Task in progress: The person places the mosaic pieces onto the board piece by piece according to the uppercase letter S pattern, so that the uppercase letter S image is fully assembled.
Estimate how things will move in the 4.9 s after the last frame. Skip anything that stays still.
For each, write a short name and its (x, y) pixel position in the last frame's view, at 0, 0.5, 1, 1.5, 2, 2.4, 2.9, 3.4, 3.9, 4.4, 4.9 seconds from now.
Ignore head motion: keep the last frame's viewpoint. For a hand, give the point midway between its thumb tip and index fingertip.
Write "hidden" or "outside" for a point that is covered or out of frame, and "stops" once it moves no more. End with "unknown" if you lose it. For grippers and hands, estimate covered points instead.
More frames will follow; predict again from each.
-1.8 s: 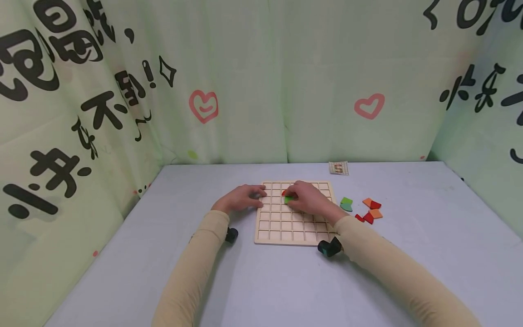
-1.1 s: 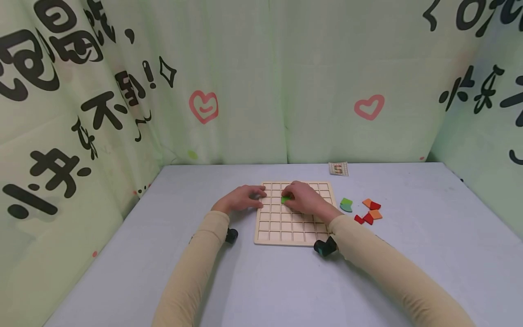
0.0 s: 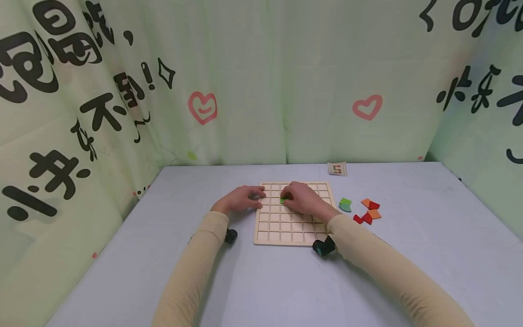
dark green quarter-circle tile: (345, 208) (345, 208) (345, 208) (345, 208) (345, 208) (344, 207) (344, 200) (343, 202) (337, 198) (323, 198) (305, 202)
right hand: (289, 199) (289, 199) (291, 197) (317, 188) (341, 199) (347, 207) (346, 201) (346, 203) (341, 199) (327, 199) (310, 202)

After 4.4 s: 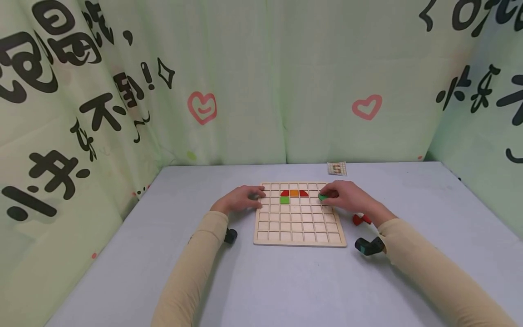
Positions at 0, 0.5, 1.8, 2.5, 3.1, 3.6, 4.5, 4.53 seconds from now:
dark green quarter-circle tile: (323, 198) (304, 202) (284, 208) stops
right hand: (327, 198) (310, 202) (289, 208) (290, 208) (291, 207) (291, 207) (312, 197) (315, 196)

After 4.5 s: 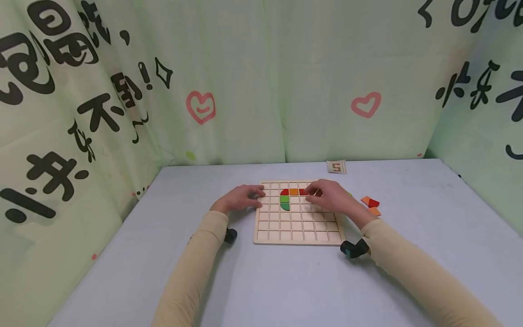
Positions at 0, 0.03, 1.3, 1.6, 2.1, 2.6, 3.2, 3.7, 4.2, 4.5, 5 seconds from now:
orange square tile: (365, 200) (365, 200) (366, 200) (363, 196) (358, 192) (358, 191) (357, 191) (354, 185) (340, 186) (333, 189) (321, 195)
right hand: (312, 195) (314, 195) (373, 200) (368, 198) (361, 194) (360, 194) (361, 194) (354, 188) (341, 188) (335, 190) (323, 195)

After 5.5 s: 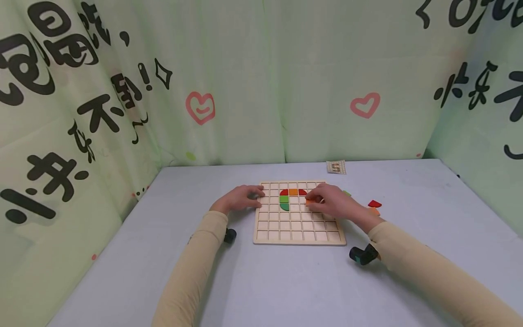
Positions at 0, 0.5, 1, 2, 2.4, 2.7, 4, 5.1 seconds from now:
orange square tile: (311, 202) (302, 202) (298, 202) (294, 206) stops
right hand: (314, 202) (305, 202) (302, 201) (298, 206) (298, 206) (298, 206) (323, 201) (357, 218)

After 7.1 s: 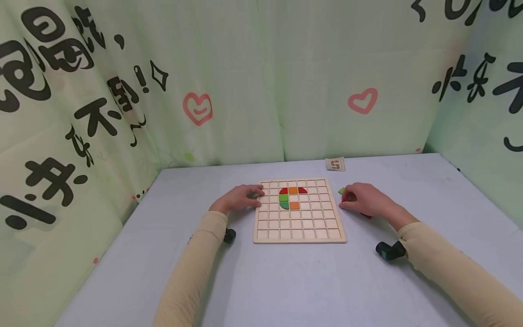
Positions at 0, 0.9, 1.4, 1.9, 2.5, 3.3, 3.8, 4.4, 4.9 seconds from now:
red quarter-circle tile: (345, 201) (344, 200) (343, 198) (330, 198) (313, 197) (305, 200) (303, 204) stops
right hand: (346, 203) (346, 201) (346, 200) (333, 200) (316, 198) (309, 201) stops

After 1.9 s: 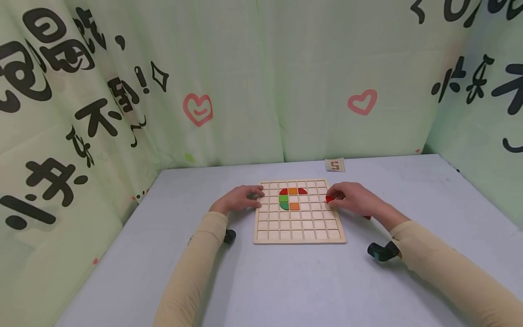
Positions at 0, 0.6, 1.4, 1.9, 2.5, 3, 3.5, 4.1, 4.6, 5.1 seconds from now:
red quarter-circle tile: (330, 199) (313, 197) (305, 201) (303, 204) stops
right hand: (333, 201) (316, 198) (309, 202) (308, 205) (309, 205) (308, 205) (308, 205) (327, 194) (343, 186) (347, 190)

